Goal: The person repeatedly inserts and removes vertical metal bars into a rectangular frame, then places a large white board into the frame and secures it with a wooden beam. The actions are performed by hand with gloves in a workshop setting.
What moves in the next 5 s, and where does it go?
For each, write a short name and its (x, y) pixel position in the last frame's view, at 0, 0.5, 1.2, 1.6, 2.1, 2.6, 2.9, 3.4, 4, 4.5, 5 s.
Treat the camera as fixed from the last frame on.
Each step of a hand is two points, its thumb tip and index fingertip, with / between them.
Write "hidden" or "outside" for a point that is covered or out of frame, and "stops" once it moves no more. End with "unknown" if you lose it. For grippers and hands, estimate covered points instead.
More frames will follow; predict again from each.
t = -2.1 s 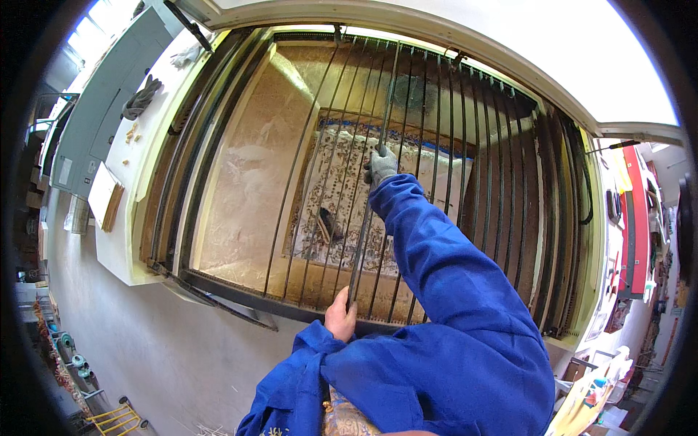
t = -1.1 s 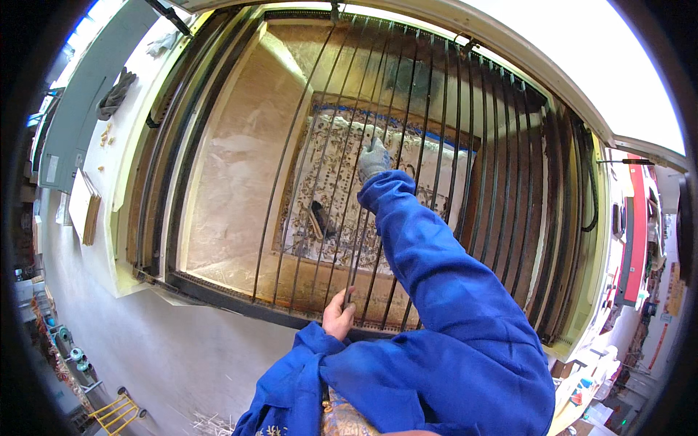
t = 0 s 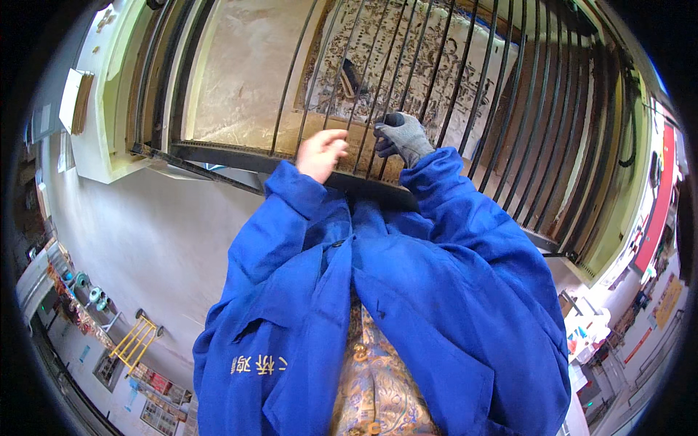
long dark metal bar: (395, 71) (390, 73) (401, 27) (403, 18) (391, 8) (389, 47) (363, 96) (492, 257) (487, 389) (495, 385) hidden
left hand: (343, 145)/(344, 135) (332, 163)/(337, 156) (364, 162)/(356, 151) (366, 160)/(354, 156) (364, 141)/(355, 150) (332, 228)/(323, 228) (270, 278)/(259, 280) (306, 275)/(295, 272) (405, 316)/(407, 313) (348, 269)/(346, 267) (255, 210)/(253, 206)
right hand: (376, 126)/(377, 125) (371, 124)/(373, 123) (372, 122)/(370, 119) (372, 123)/(369, 121) (365, 120)/(364, 126) (373, 121)/(367, 115) (312, 235)/(304, 209) (366, 312)/(371, 297) (474, 382)/(475, 381) (489, 375)/(490, 373) (519, 321)/(525, 319)

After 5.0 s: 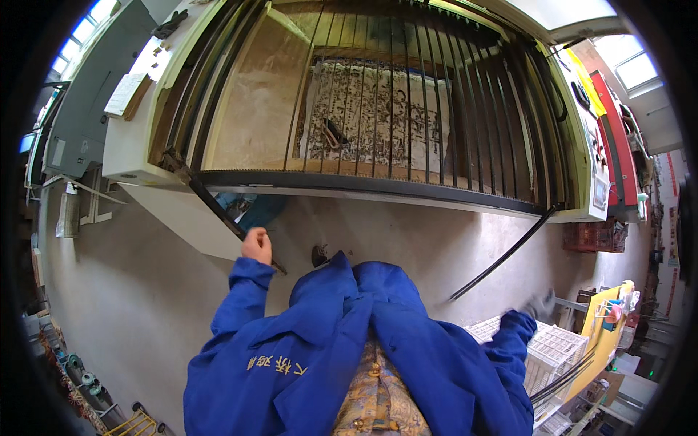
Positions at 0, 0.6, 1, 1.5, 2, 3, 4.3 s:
left hand: (266, 235)/(264, 232) (254, 173)/(245, 167) (256, 178)/(248, 172) (255, 189)/(249, 180) (255, 193)/(249, 185) (256, 182)/(251, 175) (330, 256)/(328, 249)
right hand: (548, 292)/(551, 288) (331, 154)/(328, 129) (331, 139)/(328, 115) (356, 45)/(363, 35) (337, 34)/(344, 20) (297, 138)/(290, 117) (525, 229)/(531, 233)

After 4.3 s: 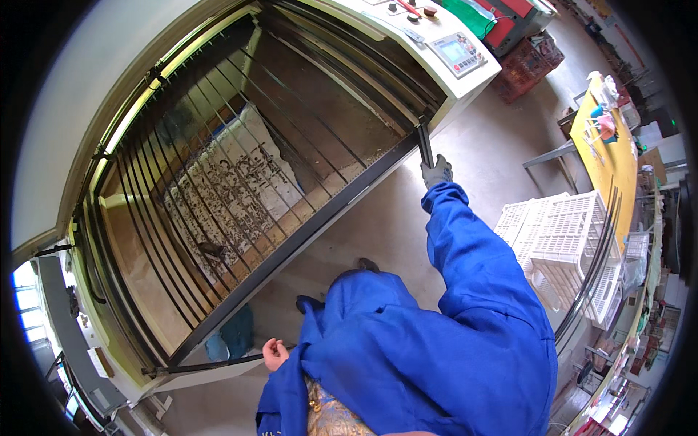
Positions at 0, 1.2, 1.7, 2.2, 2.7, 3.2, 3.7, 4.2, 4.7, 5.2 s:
long dark metal bar: (430, 161) (374, 300) (384, 344) (238, 290) (196, 206) (181, 180) (181, 174) (185, 172) (186, 173) (197, 205)
left hand: (277, 345)/(271, 342) (352, 321)/(346, 313) (290, 430)/(294, 435) (319, 407)/(329, 408) (274, 329)/(285, 331) (244, 268)/(236, 263) (238, 256)/(234, 251) (244, 253)/(241, 249) (249, 253)/(249, 247) (243, 258)/(236, 253)
right hand: (424, 164)/(437, 158) (344, 311)/(337, 305) (340, 404)/(333, 399) (293, 382)/(285, 383) (198, 220)/(200, 215) (180, 172)/(182, 174) (179, 168)/(181, 168) (185, 166)/(187, 165) (186, 171)/(189, 167) (218, 242)/(223, 239)

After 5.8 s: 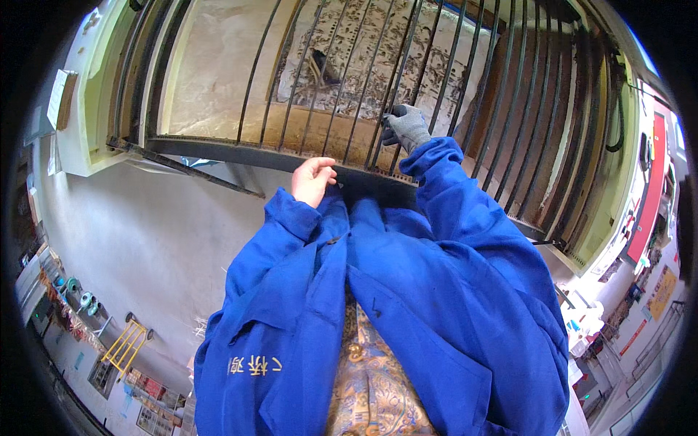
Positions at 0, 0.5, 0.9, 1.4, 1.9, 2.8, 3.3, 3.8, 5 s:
long dark metal bar: (397, 71) (397, 69) (407, 48) (417, 59) (465, 187) (479, 381) hidden hidden hidden
long dark metal bar: hidden hidden hidden hidden hidden (488, 241) (488, 241) (507, 215) (417, 304)
left hand: (330, 169)/(333, 162) (360, 164)/(357, 157) (382, 159)/(365, 162) (366, 227)/(349, 227) (288, 283)/(274, 279) (380, 267)/(378, 264) (347, 272)/(343, 270) (288, 314)/(283, 312) (425, 336)/(427, 332)
right hand: (383, 114)/(384, 117) (383, 113)/(380, 114) (391, 101)/(388, 107) (366, 140)/(357, 136) (307, 280)/(302, 269) (449, 374)/(453, 376) (500, 306)/(502, 302) (502, 224)/(506, 225) (403, 312)/(403, 301)

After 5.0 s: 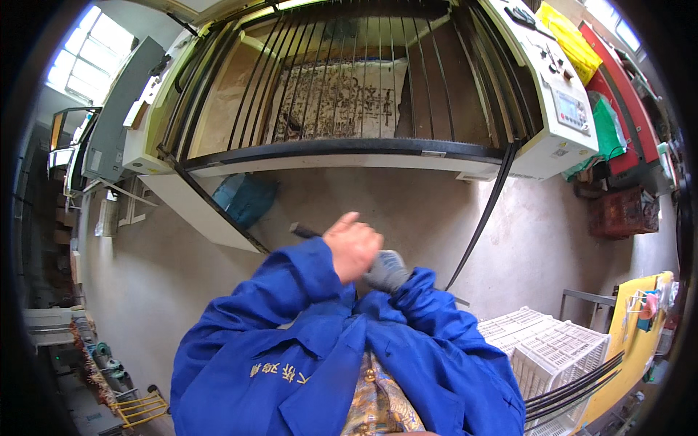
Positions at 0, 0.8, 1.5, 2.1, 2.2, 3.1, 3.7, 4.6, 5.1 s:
long dark metal bar: (384, 265) (315, 139) (329, 74) (339, 57) (339, 59) (344, 74) (336, 97) stops
left hand: (369, 258)/(368, 249) (254, 273)/(259, 286) (313, 171)/(313, 171) (328, 111)/(326, 112) (331, 117)/(329, 116) (331, 130)/(334, 131) (289, 159)/(293, 158) (309, 153)/(310, 149) (325, 151)/(321, 147)
right hand: (362, 268)/(362, 258) (256, 240)/(243, 223) (321, 74)/(321, 77) (335, 49)/(335, 53) (335, 52)/(334, 56) (332, 60)/(340, 62) (327, 117)/(333, 123) (330, 121)/(332, 125) (329, 124)/(332, 128)

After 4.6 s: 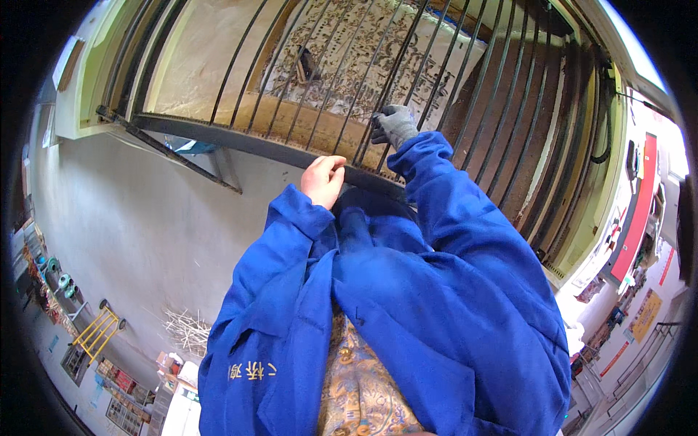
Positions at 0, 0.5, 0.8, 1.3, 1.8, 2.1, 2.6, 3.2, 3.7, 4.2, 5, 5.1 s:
long dark metal bar: (394, 71) (394, 65) (397, 49) (402, 49) (388, 101) (466, 233) (451, 396) (442, 389) hidden hidden hidden hidden
left hand: (338, 169)/(339, 159) (356, 164)/(350, 148) (366, 154)/(354, 148) (358, 191)/(342, 200) (250, 268)/(236, 271) (252, 264)/(245, 255) (297, 251)/(299, 246) (317, 284)/(316, 280) (301, 260)/(301, 257) (234, 182)/(233, 178) (189, 176)/(196, 179) (185, 175)/(193, 178)
right hand: (374, 113)/(374, 116) (371, 115)/(371, 119) (371, 118)/(369, 119) (390, 78)/(374, 77) (273, 235)/(266, 224) (295, 276)/(295, 261) (429, 394)/(435, 398) (425, 407)/(427, 409) (469, 343)/(480, 340) (425, 178)/(439, 164) outside unknown

